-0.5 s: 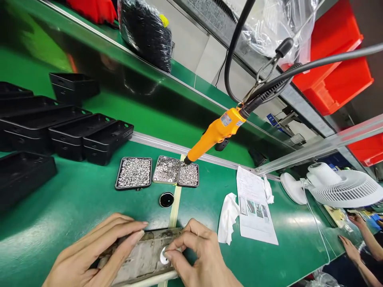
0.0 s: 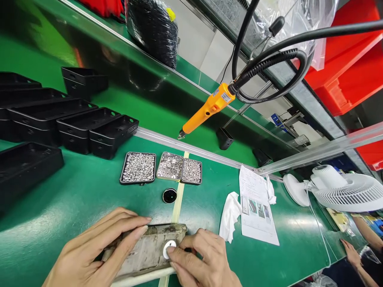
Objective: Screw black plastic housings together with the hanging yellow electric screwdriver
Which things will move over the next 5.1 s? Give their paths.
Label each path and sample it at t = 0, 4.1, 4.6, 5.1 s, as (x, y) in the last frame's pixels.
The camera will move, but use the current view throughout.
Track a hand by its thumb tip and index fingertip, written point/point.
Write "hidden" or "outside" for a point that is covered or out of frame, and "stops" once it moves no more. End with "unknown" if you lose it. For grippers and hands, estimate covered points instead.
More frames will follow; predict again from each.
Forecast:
right hand: (174, 259)/(169, 250) (179, 278)/(191, 225) (182, 274)/(192, 231) (205, 245)/(199, 210)

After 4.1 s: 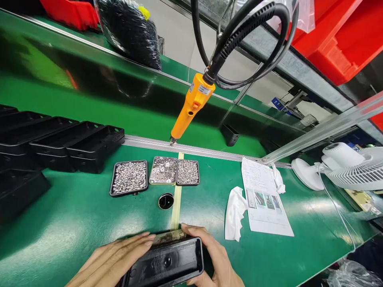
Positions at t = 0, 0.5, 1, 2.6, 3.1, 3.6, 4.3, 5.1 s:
yellow electric screwdriver: (191, 108) (191, 108) (191, 108) (208, 125) (207, 126) (210, 130) (227, 150) (213, 162)
small silver screw: hidden hidden hidden hidden hidden hidden (137, 207) (140, 221)
right hand: outside/(189, 230) (183, 284)/(188, 237) (202, 252)/(193, 214) (190, 129)/(196, 131) (187, 129)/(192, 131) (187, 129)/(188, 121) (191, 135)/(190, 141) unknown

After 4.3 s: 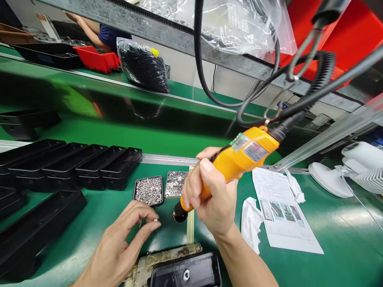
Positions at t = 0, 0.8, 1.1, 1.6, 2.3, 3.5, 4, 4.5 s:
yellow electric screwdriver: (230, 166) (227, 178) (226, 183) (242, 190) (229, 189) (221, 186) (220, 186) (250, 182)
small silver screw: (156, 220) (159, 234) (154, 231) (157, 234) hidden (161, 215) (162, 215) (147, 228)
left hand: (156, 219)/(154, 220) (154, 231)/(159, 242) (155, 228)/(155, 235) (158, 231)/(154, 242) (162, 233)/(162, 246) unknown

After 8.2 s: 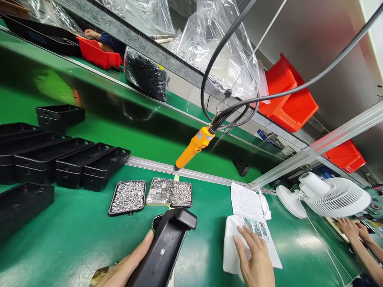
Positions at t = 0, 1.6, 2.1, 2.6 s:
white cloth: (232, 246) (229, 232) stops
right hand: (239, 234)/(237, 229) (198, 167)/(201, 164) (181, 194)/(179, 194) (166, 262)/(163, 268)

